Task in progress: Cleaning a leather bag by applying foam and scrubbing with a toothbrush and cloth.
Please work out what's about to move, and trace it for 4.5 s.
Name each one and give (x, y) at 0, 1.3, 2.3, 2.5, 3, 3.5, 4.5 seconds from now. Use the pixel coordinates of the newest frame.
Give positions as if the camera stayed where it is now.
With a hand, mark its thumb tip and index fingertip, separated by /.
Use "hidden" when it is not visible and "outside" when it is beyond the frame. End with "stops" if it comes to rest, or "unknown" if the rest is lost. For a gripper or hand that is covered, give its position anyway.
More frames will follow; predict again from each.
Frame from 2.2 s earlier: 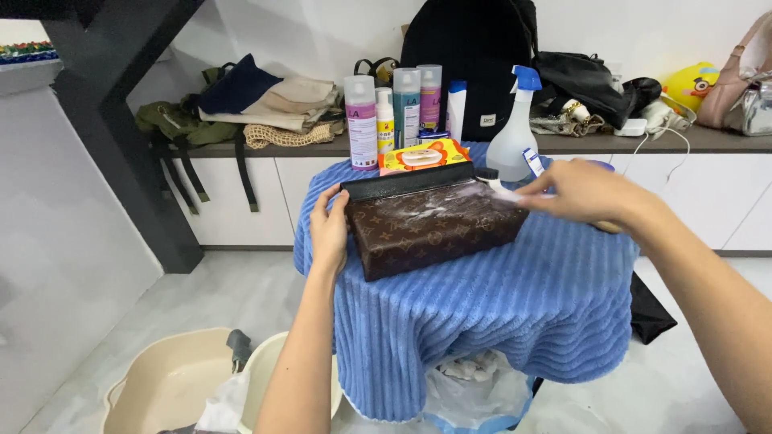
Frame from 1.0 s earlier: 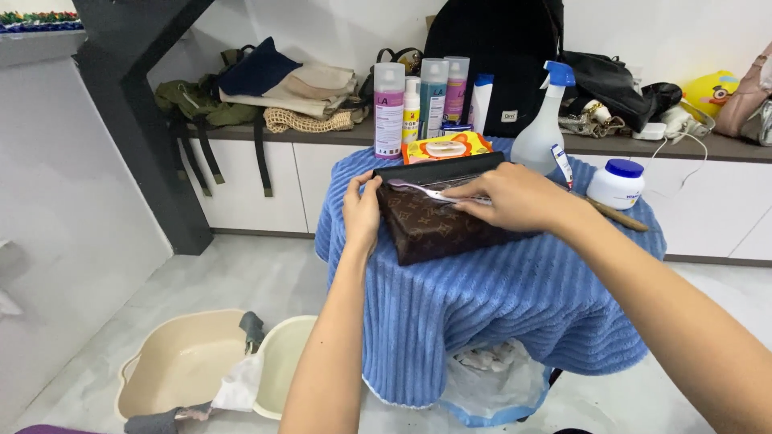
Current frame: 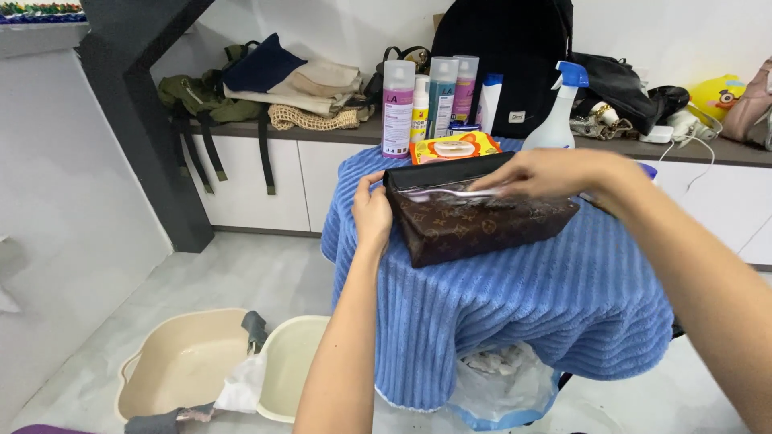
light purple toothbrush: (462, 193) (489, 192) (495, 210) (510, 197) (520, 212) (530, 202) (563, 215)
right hand: (501, 192)/(473, 190) (528, 184)/(497, 189) (543, 216)/(510, 217) (553, 205)/(519, 201) (564, 220)/(529, 221) (565, 209)/(538, 201) (587, 229)/(580, 221)

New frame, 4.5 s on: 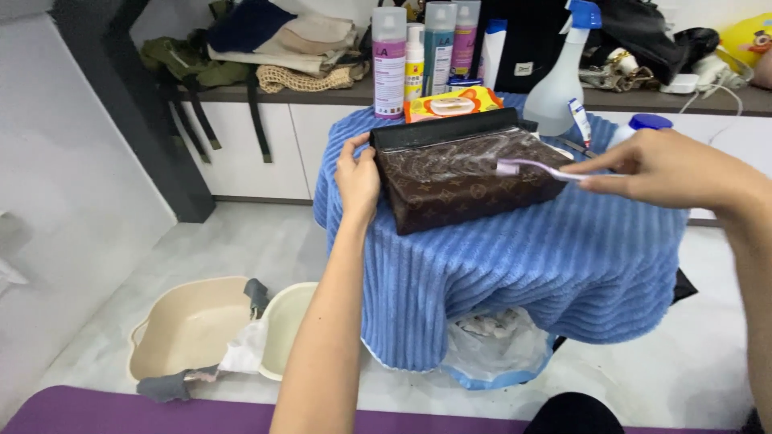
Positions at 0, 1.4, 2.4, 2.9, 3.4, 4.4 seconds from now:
light purple toothbrush: (558, 175) (520, 188) (521, 205) (537, 206) (604, 185) (525, 216)
right hand: (583, 189)/(577, 181) (543, 192)/(532, 191) (544, 228)/(528, 217) (557, 227)/(547, 223) (616, 203)/(613, 195) (549, 245)/(536, 231)

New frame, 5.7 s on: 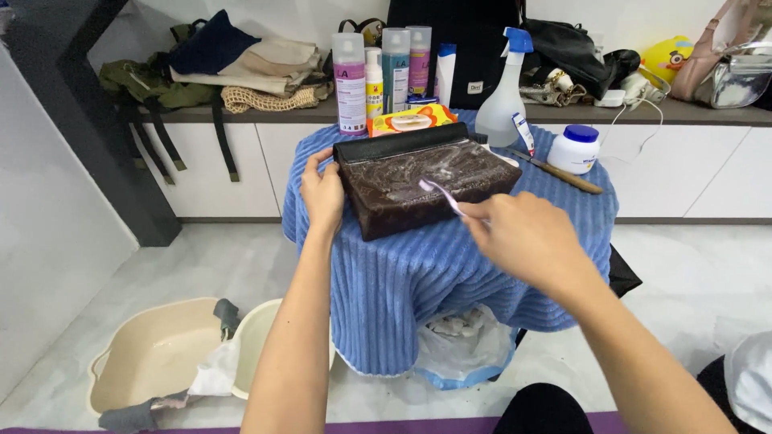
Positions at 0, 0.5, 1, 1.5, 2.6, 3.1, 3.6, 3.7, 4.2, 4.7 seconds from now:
light purple toothbrush: (457, 210) (434, 225) (429, 215) (417, 227) (392, 182) (392, 187) (419, 196) (428, 187) (443, 198) (506, 183)
right hand: (471, 225)/(466, 219) (453, 242)/(439, 235) (445, 229)/(437, 221) (440, 248)/(427, 240) (412, 189)/(409, 185) (411, 186)/(408, 186) (445, 194)/(431, 197) (460, 190)/(444, 183) (467, 207)/(455, 199) (525, 192)/(528, 190)

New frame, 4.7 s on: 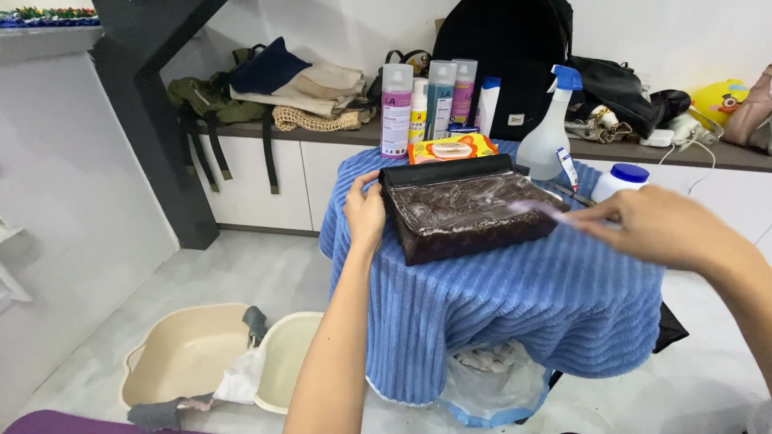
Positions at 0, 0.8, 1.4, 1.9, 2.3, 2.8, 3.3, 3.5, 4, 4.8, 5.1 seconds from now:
light purple toothbrush: (560, 217) (572, 208) (547, 217) (558, 193) (561, 193) (548, 192) (540, 193) (495, 223) (544, 220) (526, 220) (501, 217)
right hand: (581, 229)/(582, 227) (590, 217)/(588, 213) (567, 224)/(561, 225) (572, 201)/(569, 196) (575, 201)/(576, 199) (554, 201)/(550, 199) (540, 208)/(538, 211) (517, 232)/(509, 232) (564, 228)/(556, 229) (545, 228)/(532, 225) (517, 228)/(509, 224)

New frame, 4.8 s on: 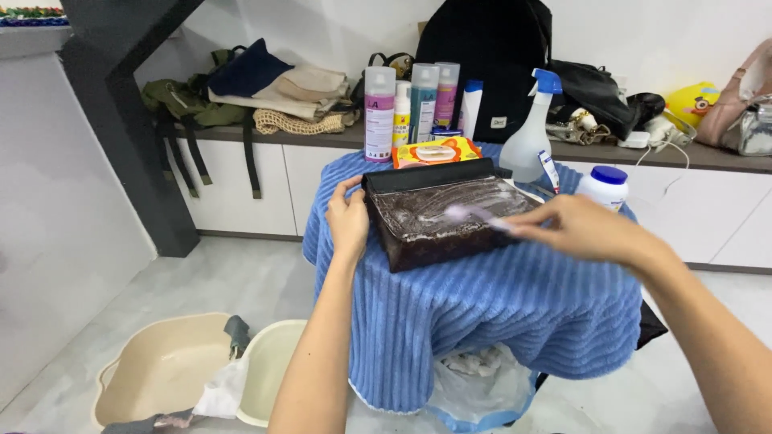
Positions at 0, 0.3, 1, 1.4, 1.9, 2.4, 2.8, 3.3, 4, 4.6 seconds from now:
light purple toothbrush: (501, 225) (475, 223) (503, 194) (496, 202) (508, 205) (509, 211) (514, 211) (494, 233) (504, 220) (463, 199)
right hand: (519, 233)/(506, 230) (490, 234)/(484, 229) (511, 206)/(516, 211) (500, 208)/(505, 214) (517, 217)/(522, 219) (526, 224)/(517, 218) (530, 223)/(524, 219) (517, 249)/(502, 238) (515, 229)/(509, 227) (475, 208)/(470, 203)

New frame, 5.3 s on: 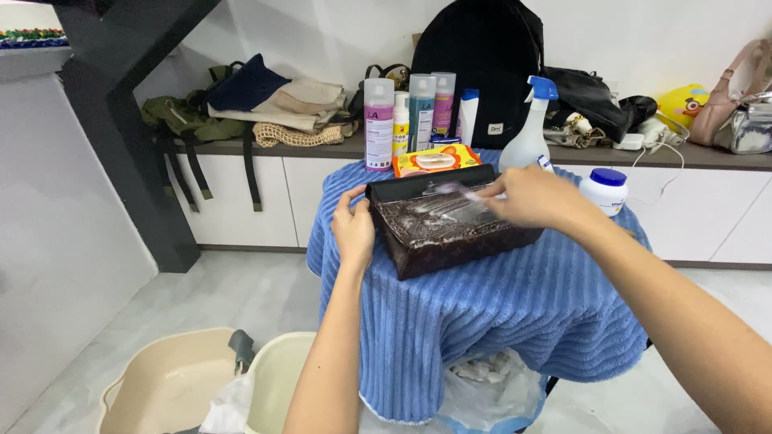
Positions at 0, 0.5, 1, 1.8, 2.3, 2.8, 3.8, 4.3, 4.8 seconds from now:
light purple toothbrush: (473, 197) (482, 198) (507, 190) (526, 187) (509, 171) (464, 179) (430, 180) (483, 179) (492, 181)
right hand: (492, 203)/(486, 201) (497, 206)/(493, 204) (518, 198)/(519, 197) (548, 195)/(541, 187) (530, 167)/(521, 164) (479, 178)/(471, 176) (448, 179)/(442, 177) (500, 179)/(494, 176) (510, 182)/(502, 179)

